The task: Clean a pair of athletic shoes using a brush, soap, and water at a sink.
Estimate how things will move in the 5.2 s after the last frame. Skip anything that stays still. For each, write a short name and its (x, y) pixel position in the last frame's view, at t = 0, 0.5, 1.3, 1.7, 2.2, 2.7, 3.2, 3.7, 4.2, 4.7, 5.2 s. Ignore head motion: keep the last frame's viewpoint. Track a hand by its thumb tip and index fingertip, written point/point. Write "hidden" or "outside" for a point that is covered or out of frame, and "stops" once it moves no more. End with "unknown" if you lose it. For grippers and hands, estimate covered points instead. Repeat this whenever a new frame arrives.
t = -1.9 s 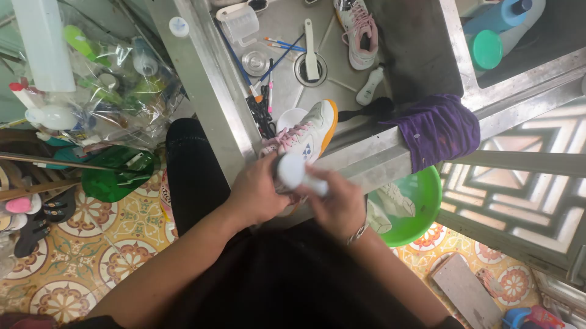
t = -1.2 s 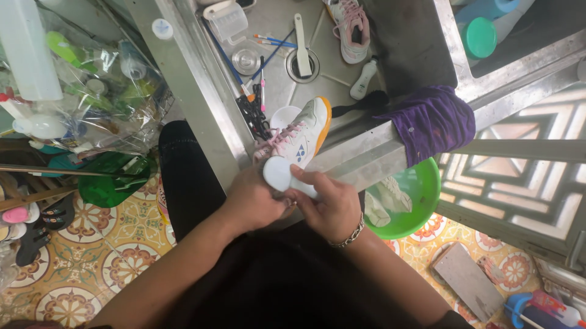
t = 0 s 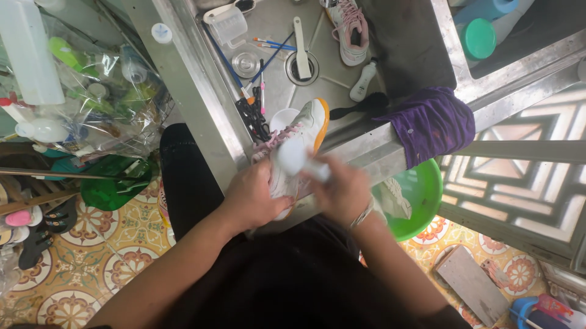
white sneaker with pink laces: (293, 146) (290, 157) (295, 151) (290, 157) (290, 155) (288, 158) (295, 151) (259, 154) (239, 155) (239, 165) (264, 187)
pale blue scrub brush with dark bristles: (300, 161) (317, 156) (293, 180) (307, 176) (298, 183) (322, 155) (296, 178) (348, 107) (345, 109) (342, 111) (330, 145)
left hand: (294, 200)/(284, 166) (292, 201)/(284, 168) (294, 200)/(285, 166) (288, 200)/(288, 167) (285, 201)/(287, 166) (287, 199)/(288, 163) (296, 210)/(293, 167) (273, 204)/(258, 153) (248, 213)/(230, 188) (239, 205)/(244, 193) (233, 221)/(228, 221)
right hand: (311, 165)/(319, 147) (312, 178)/(316, 160) (307, 187)/(313, 165) (306, 194)/(311, 170) (314, 189)/(321, 166) (320, 169)/(329, 155) (304, 195)/(301, 174) (345, 118)/(359, 102) (288, 134)/(287, 130) (344, 130)/(350, 115) (312, 176)/(325, 156)

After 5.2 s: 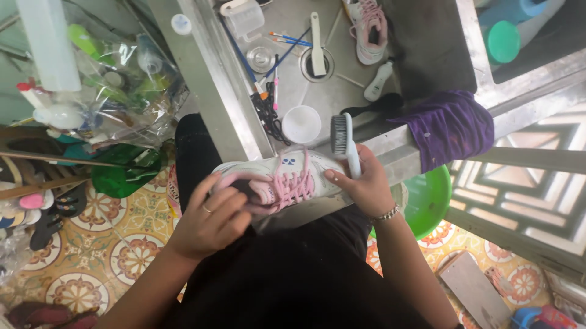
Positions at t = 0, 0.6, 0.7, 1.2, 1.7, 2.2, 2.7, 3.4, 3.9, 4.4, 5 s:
white sneaker with pink laces: (279, 181) (274, 181) (275, 181) (278, 182) (282, 162) (279, 165) (279, 173) stops
pale blue scrub brush with dark bristles: (346, 142) (353, 145) (352, 148) (378, 166) (391, 150) (372, 131) (356, 145) (320, 159) (347, 138) (327, 155) (331, 155)
left hand: (249, 213)/(244, 212) (237, 204)/(233, 192) (247, 211)/(244, 198) (263, 195)/(275, 189) (292, 183)/(294, 166) (286, 176)/(293, 168) (294, 185)/(299, 170) (292, 185)/(299, 177) (296, 187)/(303, 176) stops
right hand: (326, 172)/(340, 153) (325, 173)/(341, 159) (325, 175)/(341, 160) (333, 183)/(358, 165) (342, 172)/(364, 154) (360, 154)/(382, 129) (347, 166)/(358, 149) (329, 172)/(339, 148) (342, 162)/(352, 145) (333, 170)/(340, 149) (332, 173)/(340, 151)

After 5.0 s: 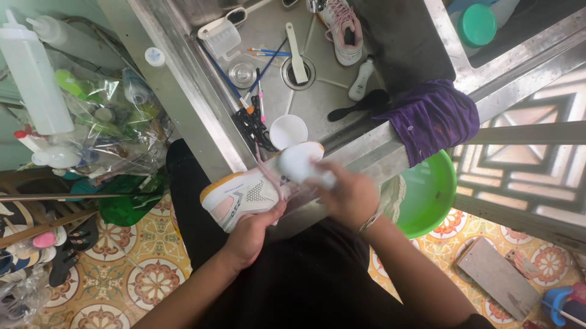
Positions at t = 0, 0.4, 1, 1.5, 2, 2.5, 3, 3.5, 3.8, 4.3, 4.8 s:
white sneaker with pink laces: (259, 188) (255, 186) (257, 183) (213, 173) (198, 171) (209, 190) (210, 186) stops
pale blue scrub brush with dark bristles: (305, 167) (329, 151) (321, 160) (289, 134) hidden hidden hidden hidden hidden hidden (289, 139)
left hand: (280, 205)/(283, 187) (271, 202)/(276, 187) (256, 199)/(265, 180) (224, 197)/(214, 167) (190, 186)/(199, 167) (178, 201)/(201, 186) (180, 197)/(199, 184) (180, 197)/(199, 184) stops
right hand: (309, 184)/(313, 163) (321, 175)/(330, 157) (320, 186)/(327, 162) (307, 146)/(303, 138) (283, 149)/(282, 146) (269, 146)/(270, 142) (269, 145)/(269, 139) (270, 143)/(269, 137) (271, 145)/(270, 138) (285, 142)/(288, 135) (295, 145)/(295, 134)

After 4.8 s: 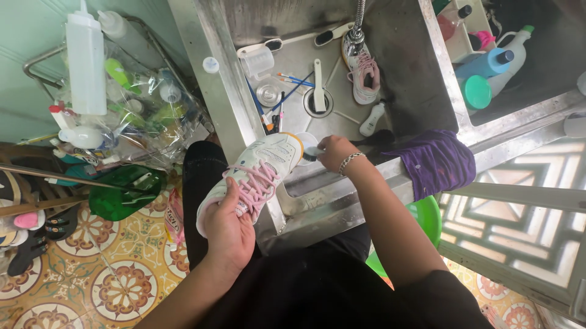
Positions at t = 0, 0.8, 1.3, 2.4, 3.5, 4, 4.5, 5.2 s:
white sneaker with pink laces: (253, 179) (258, 184) (267, 185) (281, 190) (285, 192) (288, 188) (284, 192) (290, 188)
pale blue scrub brush with dark bristles: (314, 152) (315, 165) (304, 182) (322, 187) (324, 176) (277, 219) (309, 186) (294, 206)
left hand: (227, 181)/(242, 174) (259, 190)/(267, 178) (268, 194)/(274, 181) (302, 214)/(306, 209) (310, 219)/(312, 197) (312, 231)/(315, 195) (312, 219)/(315, 209) (309, 220)/(319, 216)
right hand: (319, 158)/(320, 148) (320, 183)/(322, 164) (309, 202)/(317, 181) (326, 209)/(330, 182) (332, 192)/(334, 171) (298, 237)/(286, 214) (314, 202)/(316, 178) (296, 219)/(286, 192)

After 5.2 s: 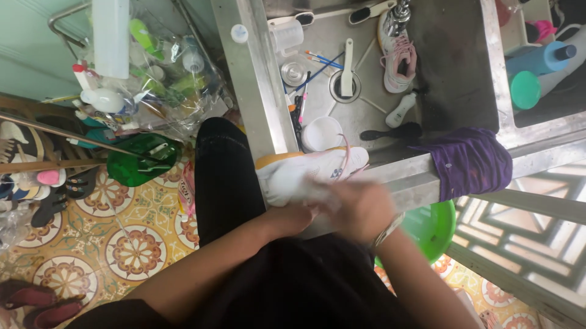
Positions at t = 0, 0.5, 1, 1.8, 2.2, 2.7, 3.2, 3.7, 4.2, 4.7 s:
white sneaker with pink laces: (307, 174) (307, 176) (307, 171) (286, 134) (342, 177) (323, 202) (327, 205) (328, 200) stops
pale blue scrub brush with dark bristles: (313, 192) (345, 175) (317, 201) (373, 159) (402, 138) (386, 179) (369, 197) (388, 182) (394, 187) (382, 184)
left hand: (324, 208)/(334, 205) (328, 212)/(334, 186) (325, 221)/(332, 199) (290, 182)/(281, 167) (338, 191)/(335, 160) (374, 202)/(361, 179) (376, 210)/(373, 178) (368, 209)/(367, 176) (367, 211)/(366, 175) (368, 217)/(368, 180)
right hand: (313, 206)/(307, 177) (350, 190)/(358, 170) (327, 218)/(328, 195) (331, 140)/(332, 138) (394, 172)/(398, 134) (380, 201)/(391, 179) (384, 208)/(394, 190) (393, 194)/(404, 180) (391, 207)/(401, 191) (376, 208)/(384, 190)

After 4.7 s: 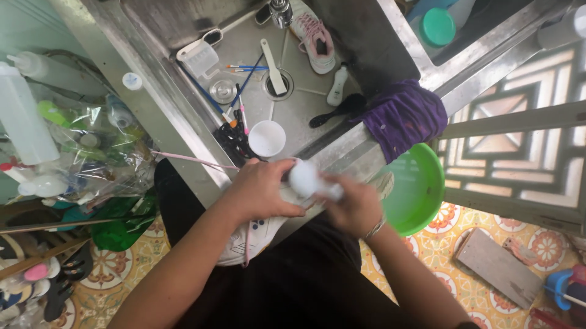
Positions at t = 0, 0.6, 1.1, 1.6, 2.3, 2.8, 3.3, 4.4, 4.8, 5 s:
white sneaker with pink laces: (264, 218) (267, 217) (266, 217) (228, 199) (216, 198) (252, 180) (261, 182) (266, 179) (260, 181) (259, 178)
pale blue scrub brush with dark bristles: (312, 182) (321, 171) (309, 186) (303, 130) (271, 139) (272, 215) (295, 183) (283, 197) (293, 189) (297, 192)
left hand: (302, 220)/(297, 183) (304, 217)/(298, 175) (311, 218)/(293, 186) (210, 240)/(214, 221) (229, 273)/(218, 238) (271, 236)/(264, 201) (279, 231)/(271, 199) (273, 234)/(267, 196) (276, 231)/(265, 196) (270, 232)/(261, 187)
right hand: (314, 206)/(315, 187) (323, 195)/(324, 171) (312, 209)/(313, 190) (313, 143)/(312, 121) (283, 152)/(280, 134) (285, 224)/(282, 199) (300, 201)/(301, 181) (289, 218)/(284, 196) (296, 208)/(297, 188) (298, 215)/(299, 194)

